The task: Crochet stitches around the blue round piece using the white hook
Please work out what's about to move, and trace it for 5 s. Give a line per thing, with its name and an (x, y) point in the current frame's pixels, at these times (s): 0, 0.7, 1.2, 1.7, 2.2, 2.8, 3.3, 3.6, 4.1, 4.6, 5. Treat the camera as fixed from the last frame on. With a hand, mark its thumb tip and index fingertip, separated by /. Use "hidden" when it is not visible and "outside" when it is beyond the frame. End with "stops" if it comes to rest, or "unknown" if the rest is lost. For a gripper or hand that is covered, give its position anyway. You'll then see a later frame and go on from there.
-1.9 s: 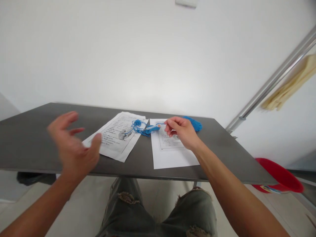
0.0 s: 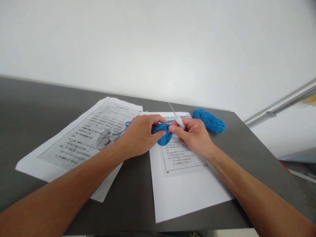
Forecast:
blue round crochet piece: (163, 134) (168, 134) (171, 135) (173, 136) (173, 132) (182, 132) (187, 136) (187, 138) (188, 138) (179, 140) (183, 140)
white crochet hook: (178, 118) (197, 120) (201, 121) (199, 121) (191, 122) (190, 120) (192, 123) (192, 125) (196, 128) (190, 133) (193, 132)
orange stitch marker: hidden (162, 127) (163, 124) (165, 122) (164, 121) (171, 121) (173, 125) (172, 127) (173, 128) (165, 131) hidden
left hand: (166, 131)/(167, 128) (169, 130)/(167, 125) (172, 126)/(167, 126) (171, 124)/(168, 127) (171, 121)/(166, 125) (174, 125)/(176, 123) (184, 137)/(180, 132) (179, 133)/(177, 131) (173, 121)/(170, 130) (170, 117)/(165, 127) (180, 136)/(167, 131)
right hand: (166, 127)/(171, 131) (197, 120)/(198, 118) (202, 117)/(203, 120) (201, 119)/(197, 121) (194, 121)/(189, 120) (188, 122)/(187, 119) (192, 124)/(191, 122) (193, 126)/(192, 123) (194, 131)/(194, 126) (182, 140)/(185, 132) (187, 138)/(189, 130)

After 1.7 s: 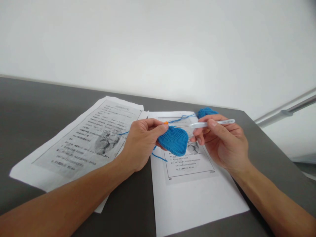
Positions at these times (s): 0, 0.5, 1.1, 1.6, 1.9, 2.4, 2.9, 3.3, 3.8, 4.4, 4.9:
blue round crochet piece: (174, 140) (175, 136) (185, 137) (191, 142) (191, 145) (192, 145) (181, 146) (186, 147) (187, 147) (188, 144) (188, 142)
white crochet hook: (206, 124) (197, 125) (196, 123) (198, 127) (198, 129) (202, 132) (194, 138) (199, 137) (202, 135) (202, 130) (204, 127)
orange stitch marker: (166, 123) (165, 121) (173, 122) (175, 126) (174, 128) (176, 129) (166, 133) hidden hidden hidden hidden
left hand: (173, 125)/(169, 129) (172, 123)/(167, 127) (176, 128)/(178, 125) (187, 141)/(183, 135) (182, 137)/(180, 134) (175, 123)/(171, 133) (171, 118)/(166, 129) (183, 140)/(167, 135) (181, 136)/(169, 131) (177, 133)/(175, 127) (178, 131)/(174, 125)
right hand: (208, 121)/(203, 122) (200, 122)/(193, 122) (192, 124)/(191, 120) (197, 127)/(196, 123) (198, 130)/(197, 125) (200, 135)/(200, 128) (186, 144)/(188, 135) (191, 142)/(194, 133) (196, 139)/(199, 131) (199, 129)/(201, 126) (205, 123)/(205, 122)

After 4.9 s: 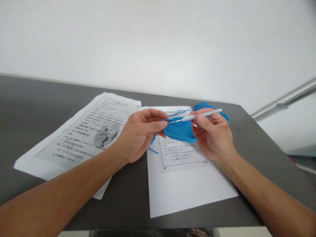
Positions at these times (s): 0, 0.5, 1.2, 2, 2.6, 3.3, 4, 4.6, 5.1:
blue round crochet piece: (180, 131) (184, 132) (184, 136) (189, 141) (187, 138) (183, 143) (179, 146) (179, 144) (178, 142)
white crochet hook: (195, 117) (195, 115) (193, 115) (203, 117) (203, 117) (199, 117) (196, 119) stops
orange stitch marker: hidden hidden hidden (178, 131) (176, 128) (173, 133) stops
left hand: (171, 123)/(169, 117) (174, 126)/(172, 119) (182, 127)/(175, 123) (174, 125)/(164, 127) (160, 112)/(154, 115) (180, 137)/(177, 130) (179, 142)/(182, 134) (181, 138)/(177, 134) (182, 137)/(176, 133)
right hand: (197, 114)/(198, 114) (200, 111)/(199, 113) (190, 113)/(188, 120) (196, 116)/(193, 120) (194, 114)/(193, 119) (193, 116)/(191, 120) (193, 117)/(192, 119) (194, 115)/(192, 117) (197, 116)/(194, 117)

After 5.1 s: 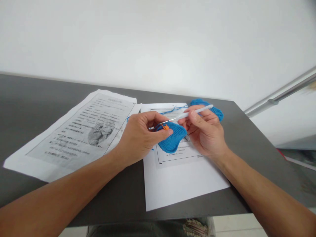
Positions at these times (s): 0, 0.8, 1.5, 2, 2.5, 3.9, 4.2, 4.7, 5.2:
orange stitch marker: (166, 128) (167, 127) (167, 126) (168, 126) (169, 128) (168, 122) (166, 120) (168, 121) (170, 121)
left hand: (176, 132)/(171, 128) (175, 130)/(167, 126) (179, 131)/(168, 126) (179, 130)/(168, 129) (178, 131)/(171, 129) (178, 130)/(173, 126) (177, 126)/(169, 129) (175, 117)/(168, 132) (180, 126)/(174, 129)
right hand: (190, 111)/(187, 112) (187, 115)/(190, 118) (186, 114)/(185, 112) (182, 111)/(183, 113) (182, 111)/(182, 116) (185, 112)/(183, 117) (181, 123)/(179, 118) (176, 123)/(182, 118) (176, 122)/(183, 117)

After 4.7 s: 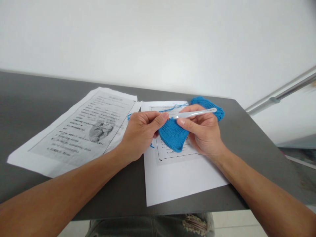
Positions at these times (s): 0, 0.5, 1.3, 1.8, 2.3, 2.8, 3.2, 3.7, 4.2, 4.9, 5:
blue round crochet piece: (174, 135) (176, 135) (169, 132) (167, 134) (166, 132) (160, 127) (164, 128) (167, 138) (164, 139) (168, 129) (168, 129)
white crochet hook: (191, 114) (192, 114) (193, 123) (195, 124) (196, 122) (201, 109) (173, 145) stops
orange stitch marker: (168, 117) (170, 118) (164, 118) (164, 118) (163, 117) (156, 113) (162, 119) (171, 130) (169, 132) (170, 127) (170, 128)
left hand: (176, 114)/(168, 128) (181, 123)/(175, 125) (175, 123)/(166, 121) (176, 125)/(166, 122) (171, 124)/(165, 122) (163, 117)/(158, 118) (164, 120)/(161, 124) (165, 125)/(161, 115) (159, 126)/(169, 127) (167, 125)/(169, 130) (167, 125)/(169, 130)
right hand: (176, 120)/(183, 115) (177, 119)/(183, 114) (178, 121)/(179, 114) (180, 123)/(179, 111) (183, 119)/(180, 111) (202, 94)/(193, 111) (185, 106)/(188, 112) (173, 130)/(172, 129) (173, 133)/(166, 129) (168, 134)/(174, 130) (172, 130)/(175, 130)

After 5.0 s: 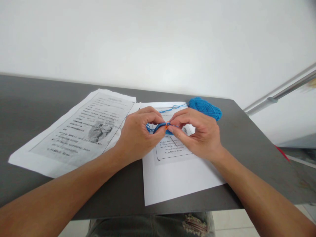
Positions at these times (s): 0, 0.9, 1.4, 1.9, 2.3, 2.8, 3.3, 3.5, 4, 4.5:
blue round crochet piece: (164, 129) (165, 128) (165, 127) (168, 129) (169, 132) (170, 135) (172, 137) stops
orange stitch marker: (167, 128) (167, 125) (172, 123) (175, 125) hidden hidden hidden hidden hidden hidden
left hand: (164, 125)/(166, 130) (162, 124)/(165, 128) (164, 124)/(165, 128) (167, 126)/(168, 129) (167, 127)/(168, 130) (169, 128)/(168, 132) (171, 128)/(170, 133) (170, 129)/(170, 133) (170, 129)/(170, 136) (169, 130)/(170, 136)
right hand: (169, 129)/(171, 130) (169, 131)/(163, 127) (175, 125)/(173, 128) (176, 125)/(179, 130) (173, 126)/(174, 125) (175, 126)/(177, 126) (178, 126)/(177, 127) (178, 127)/(178, 127) stops

